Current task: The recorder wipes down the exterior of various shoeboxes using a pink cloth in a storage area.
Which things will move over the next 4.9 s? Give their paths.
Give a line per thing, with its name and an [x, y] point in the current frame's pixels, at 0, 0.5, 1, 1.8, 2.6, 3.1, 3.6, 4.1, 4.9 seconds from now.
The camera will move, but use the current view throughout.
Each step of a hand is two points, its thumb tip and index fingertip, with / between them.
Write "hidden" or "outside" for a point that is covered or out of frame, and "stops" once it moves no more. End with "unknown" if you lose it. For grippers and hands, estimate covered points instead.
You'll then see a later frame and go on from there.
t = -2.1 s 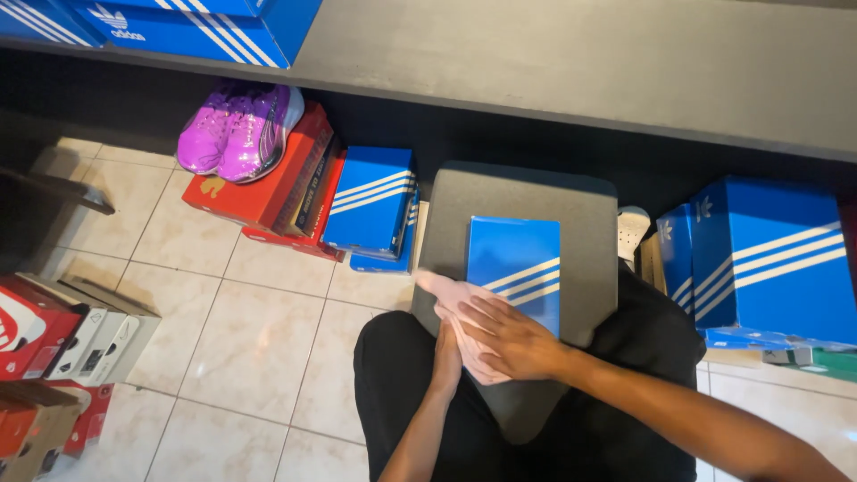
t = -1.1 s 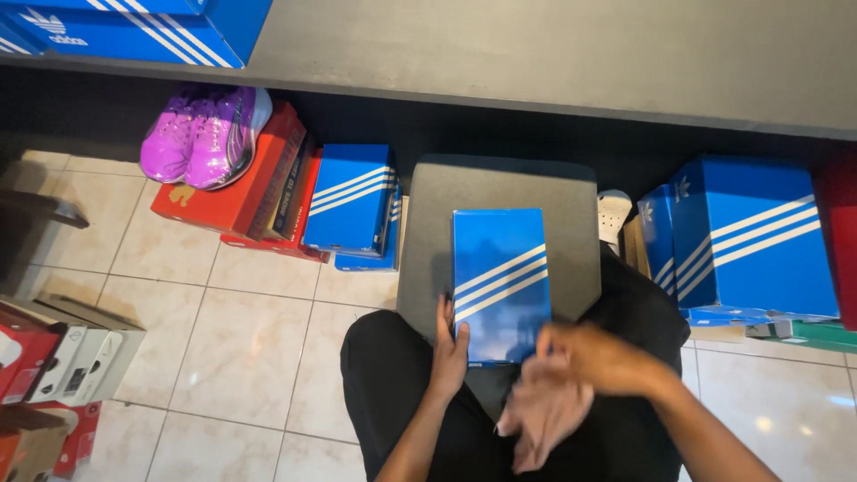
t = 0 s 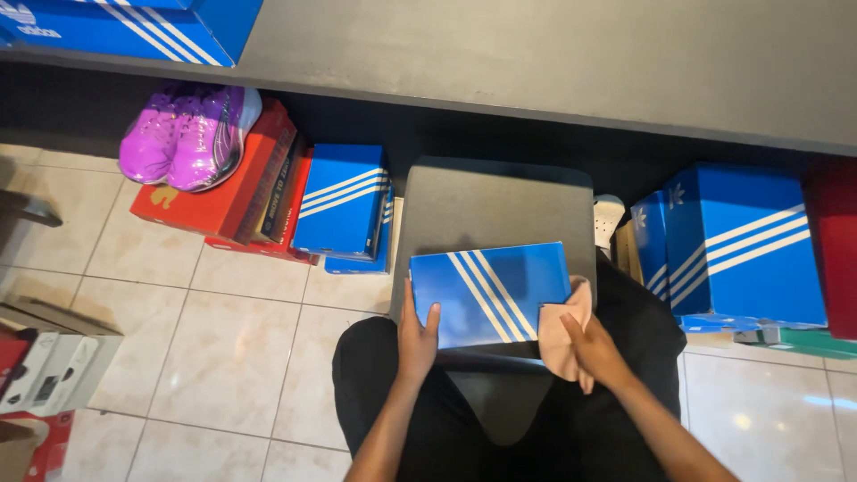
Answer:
pink cloth: [565, 337] [489, 250] [566, 346] [592, 345] [410, 295] [472, 364] [392, 298] [457, 360] [432, 279]
blue Adidas shoebox: [490, 297] [503, 300] [503, 303] [513, 289] [465, 318] [460, 316] [466, 312] [463, 309] [460, 315]
left hand: [438, 306]/[408, 279] [410, 291]/[408, 268] [414, 273]/[414, 251] [486, 376]/[474, 337] [368, 336]/[364, 316] [366, 343]/[362, 315] [376, 341]/[361, 315] stops
right hand: [559, 311]/[566, 305] [448, 240]/[460, 248] [550, 370]/[575, 330] [585, 315]/[566, 292] [408, 292]/[389, 267] [467, 355]/[452, 327] [392, 291]/[381, 282] [461, 367]/[450, 342] [442, 275]/[435, 267]

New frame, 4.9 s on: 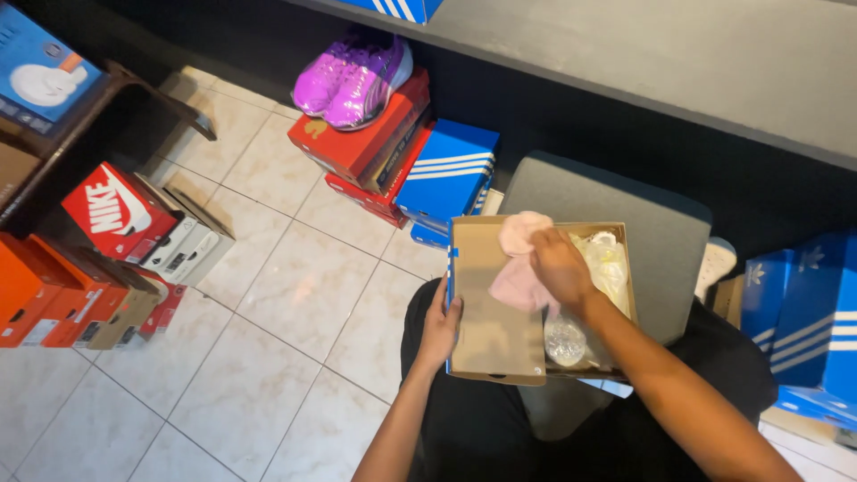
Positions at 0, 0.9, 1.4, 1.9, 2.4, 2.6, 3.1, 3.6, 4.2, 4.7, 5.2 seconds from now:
pink cloth: [521, 262] [483, 307] [480, 256] [497, 273] [502, 239] [470, 239] [517, 353] [467, 248] [491, 366] [509, 236] [652, 368]
blue Adidas shoebox: [542, 300] [546, 301] [544, 300] [546, 301] [546, 296] [546, 298] [547, 301] [546, 303] [545, 298] [543, 296] [593, 297]
left hand: [459, 299]/[449, 272] [445, 302]/[449, 275] [450, 300]/[444, 267] [451, 300]/[446, 267] [452, 300]/[441, 266] [450, 306]/[437, 274] [449, 303]/[444, 274] [449, 305]/[439, 276] [448, 299]/[447, 273] [449, 300]/[451, 272] [581, 327]/[590, 310]
right hand: [532, 262]/[528, 252] [465, 319]/[474, 312] [478, 271]/[467, 262] [493, 282]/[503, 257] [505, 253]/[502, 232] [470, 262]/[468, 247] [549, 362]/[519, 346] [477, 284]/[467, 257] [522, 378]/[495, 368] [532, 242]/[522, 227] [682, 378]/[672, 366]

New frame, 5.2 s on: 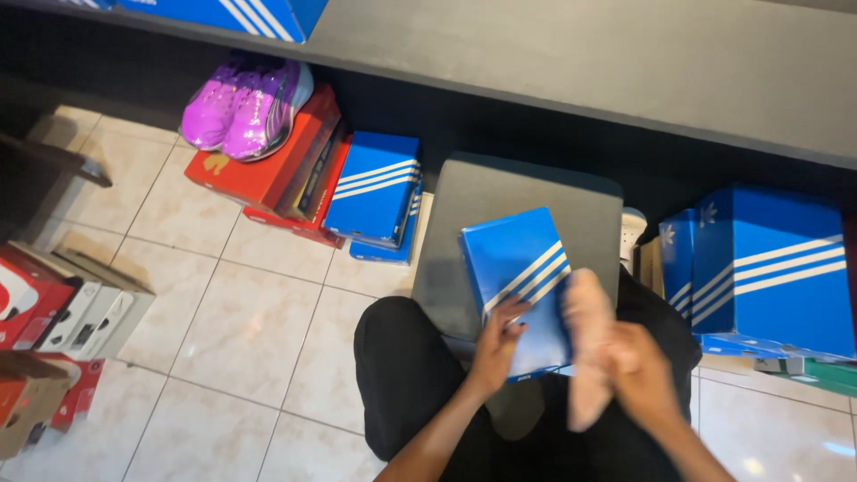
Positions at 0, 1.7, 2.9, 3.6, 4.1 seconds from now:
pink cloth: [588, 348] [782, 226] hidden hidden hidden
blue Adidas shoebox: [522, 292] [586, 167] [725, 75] [852, 88] outside
right hand: [613, 353]/[604, 341] outside/[852, 131] outside outside outside

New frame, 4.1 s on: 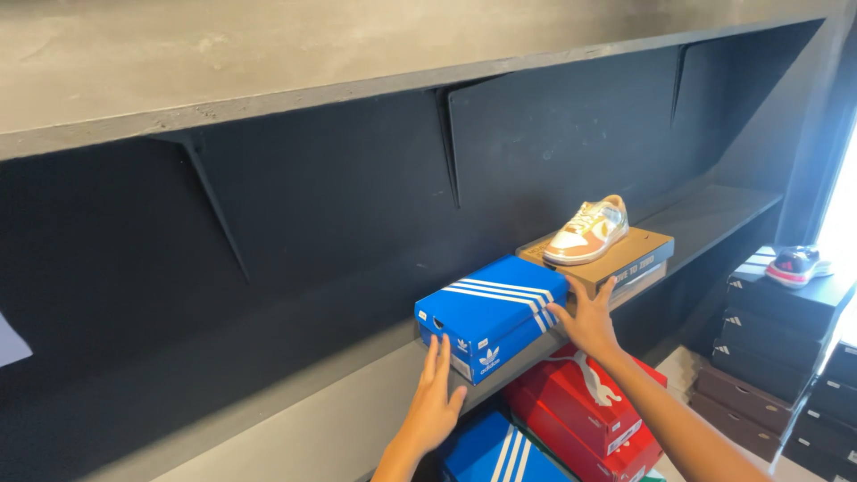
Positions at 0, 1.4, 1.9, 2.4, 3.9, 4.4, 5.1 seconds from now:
blue Adidas shoebox: [491, 316] [546, 305] [568, 274] [568, 274] hidden hidden hidden
brown Move To Zero shoebox: [603, 262] [638, 277] [671, 224] hidden hidden hidden hidden
white and peach sneaker: [588, 232] [631, 244] [663, 196] hidden hidden hidden hidden
left hand: [464, 388]/[444, 336] [364, 460]/[364, 416] [413, 426]/[409, 380] [408, 445]/[418, 415] outside outside outside
right hand: [548, 306]/[567, 274] [533, 329]/[525, 307] [664, 238]/[687, 241] [591, 375]/[587, 365] outside outside outside

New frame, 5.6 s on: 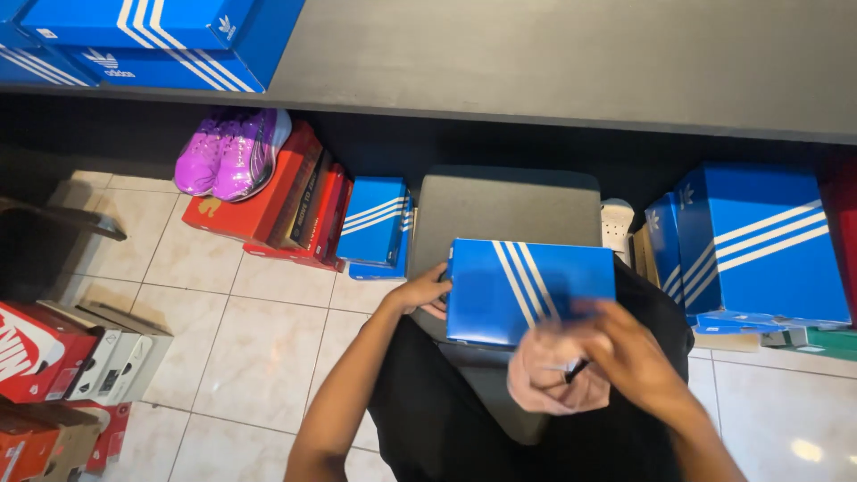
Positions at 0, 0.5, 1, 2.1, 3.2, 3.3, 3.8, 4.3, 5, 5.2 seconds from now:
pink cloth: [556, 371] [503, 347] [592, 328] [469, 273] [468, 260] [466, 304] [564, 239] [532, 333] [582, 273] [582, 310]
blue Adidas shoebox: [530, 292] [533, 300] [523, 301] [528, 302] [504, 283] [506, 286] [510, 287] [506, 279] [501, 287] [507, 292]
left hand: [455, 283]/[452, 264] [443, 311]/[446, 303] [510, 401]/[508, 383] [505, 384]/[510, 374] [432, 290]/[438, 269] [416, 296]/[432, 277] [474, 347]/[453, 318] [449, 339]/[451, 314] [454, 320]/[439, 303] [438, 286]/[431, 269]
right hand: [581, 347]/[570, 334] [460, 302]/[456, 271] [607, 312]/[607, 305] [459, 302]/[451, 273] [451, 295]/[445, 256] [451, 338]/[443, 296] [552, 222]/[560, 231] [493, 357]/[491, 315] [548, 263]/[578, 252] [553, 314]/[591, 281]

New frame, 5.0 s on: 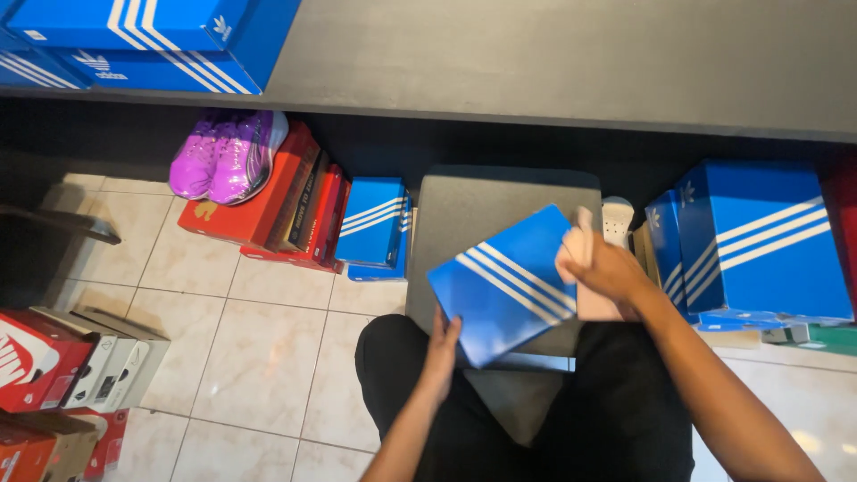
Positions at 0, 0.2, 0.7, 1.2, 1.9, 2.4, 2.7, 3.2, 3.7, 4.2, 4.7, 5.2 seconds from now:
pink cloth: [587, 270] [588, 307] [455, 261] [590, 290] [488, 339] [535, 235] [556, 331] [487, 226] [508, 342] [483, 325] [553, 251] [528, 297]
blue Adidas shoebox: [506, 285] [512, 290] [513, 291] [518, 308] [502, 302] [501, 298] [504, 295] [503, 293] [506, 292] [507, 295] [499, 290] [510, 288]
left hand: [458, 319]/[442, 302] [441, 285]/[434, 267] [426, 286]/[434, 282] [440, 298]/[412, 290] [436, 277]/[435, 256] [462, 321]/[442, 292] [464, 313]/[447, 285] [441, 339]/[443, 318] [443, 368]/[446, 337] [469, 422]/[466, 400] [439, 351]/[423, 331] [429, 279]/[425, 256]
right hand: [553, 260]/[583, 249] [559, 312]/[597, 278] [435, 290]/[426, 255] [568, 281]/[595, 279] [461, 382]/[451, 337] [510, 231]/[529, 204] [534, 319]/[565, 282] [466, 253]/[464, 227] [505, 376]/[484, 338] [473, 382]/[461, 335] [522, 236]/[546, 222] [497, 348]/[498, 303]

